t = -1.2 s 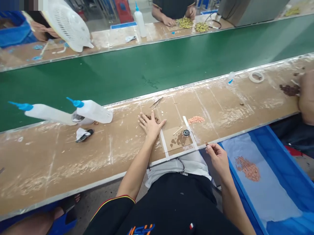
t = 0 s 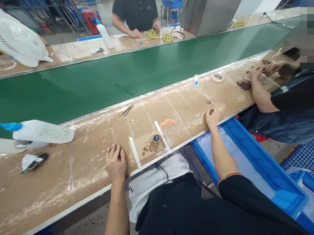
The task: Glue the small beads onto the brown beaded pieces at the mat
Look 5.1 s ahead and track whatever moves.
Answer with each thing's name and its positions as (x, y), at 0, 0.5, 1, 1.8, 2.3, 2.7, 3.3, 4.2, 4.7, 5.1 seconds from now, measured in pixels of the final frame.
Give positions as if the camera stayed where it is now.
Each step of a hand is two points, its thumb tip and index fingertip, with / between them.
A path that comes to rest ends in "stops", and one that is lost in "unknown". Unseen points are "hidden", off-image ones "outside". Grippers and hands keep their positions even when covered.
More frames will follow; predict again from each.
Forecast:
pile of brown beaded pieces: (118, 144) (119, 158) stops
brown beaded piece: hidden hidden hidden hidden (133, 153) (143, 151) (144, 151) (143, 152) stops
small orange bead: hidden hidden hidden hidden hidden hidden hidden (172, 131) (161, 136) (163, 136)
left hand: (122, 150)/(121, 143) (107, 152)/(110, 148) (113, 158)/(115, 154) (132, 158)/(138, 159) (134, 156)/(134, 151) (143, 154)/(143, 149) (144, 154)/(145, 150) (143, 154)/(144, 150) stops
right hand: (208, 111)/(209, 110) (204, 121)/(206, 120) (204, 121)/(205, 120) (205, 123)/(207, 121) (205, 122)/(208, 121) (182, 128)/(183, 128) (176, 126)/(177, 127) (171, 132)/(175, 133) (163, 137)/(164, 138) (164, 137)/(166, 138)

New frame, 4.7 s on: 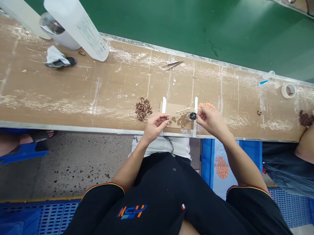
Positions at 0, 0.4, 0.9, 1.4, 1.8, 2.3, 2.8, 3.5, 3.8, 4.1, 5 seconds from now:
brown beaded piece: (169, 118) (169, 118) (170, 118) (170, 118) (171, 119) (178, 121) (186, 126) (185, 126) (184, 128) (185, 128) (185, 147)
small orange bead: (197, 116) (196, 116) (196, 116) (196, 115) (197, 116) (189, 121) (187, 126) (185, 127) (185, 129) (185, 128) hidden
left hand: (170, 121)/(169, 117) (169, 121)/(170, 117) (169, 122)/(172, 116) (170, 122)/(173, 116) (170, 122)/(172, 116) (180, 125)/(179, 119) (188, 129)/(188, 121) (186, 130)/(187, 122) (185, 132)/(188, 127) (186, 132)/(185, 126) (188, 149)/(182, 146)
right hand: (198, 117)/(200, 119) (196, 117)/(199, 119) (197, 117)/(198, 119) (197, 116)/(198, 118) (199, 115)/(200, 118) (187, 121)/(191, 128) (184, 125)/(187, 129) (182, 128)/(185, 131) (179, 129)/(183, 133) (188, 127)/(185, 133) (188, 153)/(187, 151)

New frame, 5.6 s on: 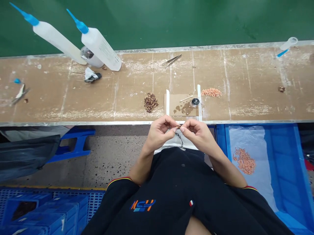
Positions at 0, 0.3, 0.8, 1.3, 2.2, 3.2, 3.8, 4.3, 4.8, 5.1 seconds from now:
brown beaded piece: (179, 127) (179, 120) (280, 98) (277, 93) hidden hidden hidden hidden hidden hidden
brown beaded piece: hidden hidden hidden (143, 105) (136, 103) (172, 106) (175, 107) stops
left hand: (180, 128)/(176, 127) (179, 120)/(176, 119) (149, 108)/(145, 108) (144, 105)/(141, 105) (138, 104)/(138, 101) (173, 106)/(173, 105) (176, 108)/(176, 107) stops
right hand: (176, 127)/(184, 133) (177, 121)/(183, 127) (274, 97)/(271, 100) (266, 94)/(267, 92) (219, 99)/(217, 102) (217, 100)/(219, 104) (218, 101)/(218, 105) (220, 102)/(221, 104) (222, 104)/(223, 105) (222, 105)/(223, 106)

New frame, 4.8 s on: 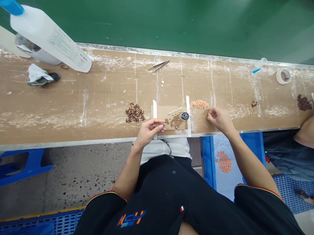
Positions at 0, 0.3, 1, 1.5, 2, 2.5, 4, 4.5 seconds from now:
small orange bead: hidden hidden (209, 114) (210, 114) (210, 114) (194, 117) (187, 116) (185, 126)
right hand: (209, 116)/(210, 117) (208, 116)/(209, 117) (210, 116)/(211, 117) (210, 116)/(212, 118) (211, 116)/(213, 117) (195, 118)/(197, 120) (188, 116)/(191, 118) (185, 126)/(187, 129)

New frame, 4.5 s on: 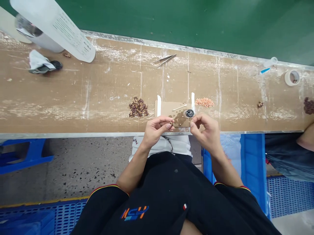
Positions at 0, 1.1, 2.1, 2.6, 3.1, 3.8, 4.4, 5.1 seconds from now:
brown beaded piece: (172, 123) (176, 130) (175, 130) (178, 133) (174, 134) (245, 116) (256, 105) (256, 105)
small orange bead: (190, 123) (176, 130) (175, 130) hidden hidden hidden hidden hidden
left hand: (172, 125)/(172, 121) (177, 133)/(175, 127) (174, 133)/(173, 131) (176, 135)/(177, 132) (175, 135)/(172, 130) (127, 113)/(126, 114) (128, 114)/(129, 116) (125, 113)/(124, 117)
right hand: (191, 123)/(192, 127) (176, 131)/(179, 135) (176, 131)/(175, 136) (175, 133)/(179, 137) (177, 134)/(178, 138) (238, 115)/(238, 117) (226, 106)/(227, 105) (204, 108)/(205, 111)

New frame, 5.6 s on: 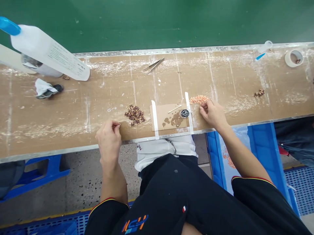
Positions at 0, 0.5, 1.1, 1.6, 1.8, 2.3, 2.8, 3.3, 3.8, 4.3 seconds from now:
brown beaded piece: (119, 124) (130, 119) (163, 118) (163, 121) stops
small orange bead: hidden hidden hidden (203, 107) (203, 107) (197, 112) (189, 111) stops
left hand: (118, 125)/(119, 127) (128, 120)/(130, 117) (164, 120)/(165, 116) (164, 123)/(165, 117) stops
right hand: (200, 108)/(201, 109) (200, 109)/(200, 110) (201, 107)/(201, 110) (204, 109)/(206, 110) (204, 109)/(206, 110) (198, 114)/(201, 115) (190, 112)/(192, 113) stops

